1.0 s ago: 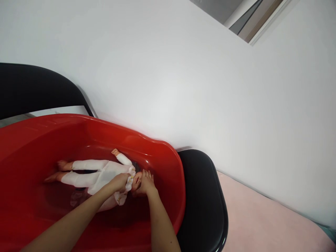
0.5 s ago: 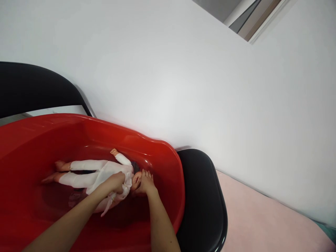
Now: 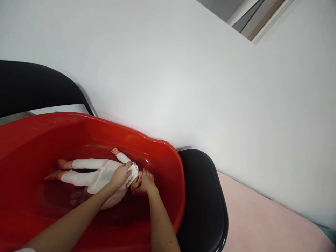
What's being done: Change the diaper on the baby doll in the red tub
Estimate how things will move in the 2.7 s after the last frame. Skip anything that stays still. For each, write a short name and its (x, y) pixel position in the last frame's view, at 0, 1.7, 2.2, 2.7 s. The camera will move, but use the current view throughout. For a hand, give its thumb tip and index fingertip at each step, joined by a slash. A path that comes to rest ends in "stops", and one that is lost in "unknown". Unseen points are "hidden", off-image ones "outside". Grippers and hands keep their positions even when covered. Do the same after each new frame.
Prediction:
white and pink washcloth: (131, 174) (132, 174) (132, 174) (129, 186)
left hand: (131, 169)/(133, 165) (131, 172)/(134, 167) (127, 176)/(134, 169) (124, 187)/(130, 187)

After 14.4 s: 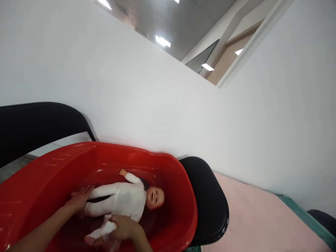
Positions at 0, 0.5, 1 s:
white and pink washcloth: (102, 232) (131, 235) (134, 232)
right hand: (104, 237)/(98, 226) (134, 238)/(132, 233) (142, 227)/(140, 227)

